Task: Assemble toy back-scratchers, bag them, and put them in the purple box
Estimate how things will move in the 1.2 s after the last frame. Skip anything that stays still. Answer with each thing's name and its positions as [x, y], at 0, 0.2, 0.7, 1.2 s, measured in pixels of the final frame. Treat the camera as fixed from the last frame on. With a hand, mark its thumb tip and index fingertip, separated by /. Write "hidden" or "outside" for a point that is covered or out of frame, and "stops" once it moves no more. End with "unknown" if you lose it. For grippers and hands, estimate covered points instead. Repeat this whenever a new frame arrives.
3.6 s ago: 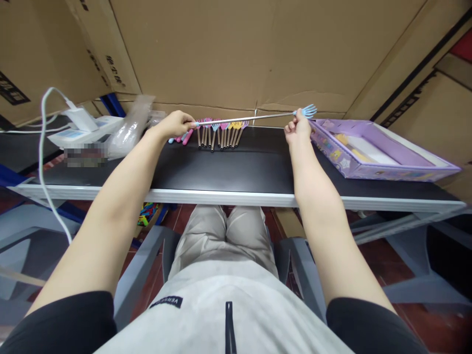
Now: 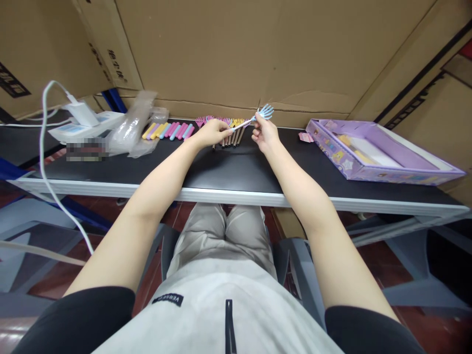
blue telescopic toy back-scratcher: [244, 125] [244, 129] [242, 124] [229, 122]
left hand: [234, 134]/[228, 138] [242, 138]/[237, 141] [244, 125]/[238, 133] [234, 122]/[231, 128]
right hand: [246, 102]/[255, 118] [247, 101]/[257, 119] [246, 104]/[253, 118] [232, 128]/[237, 129]

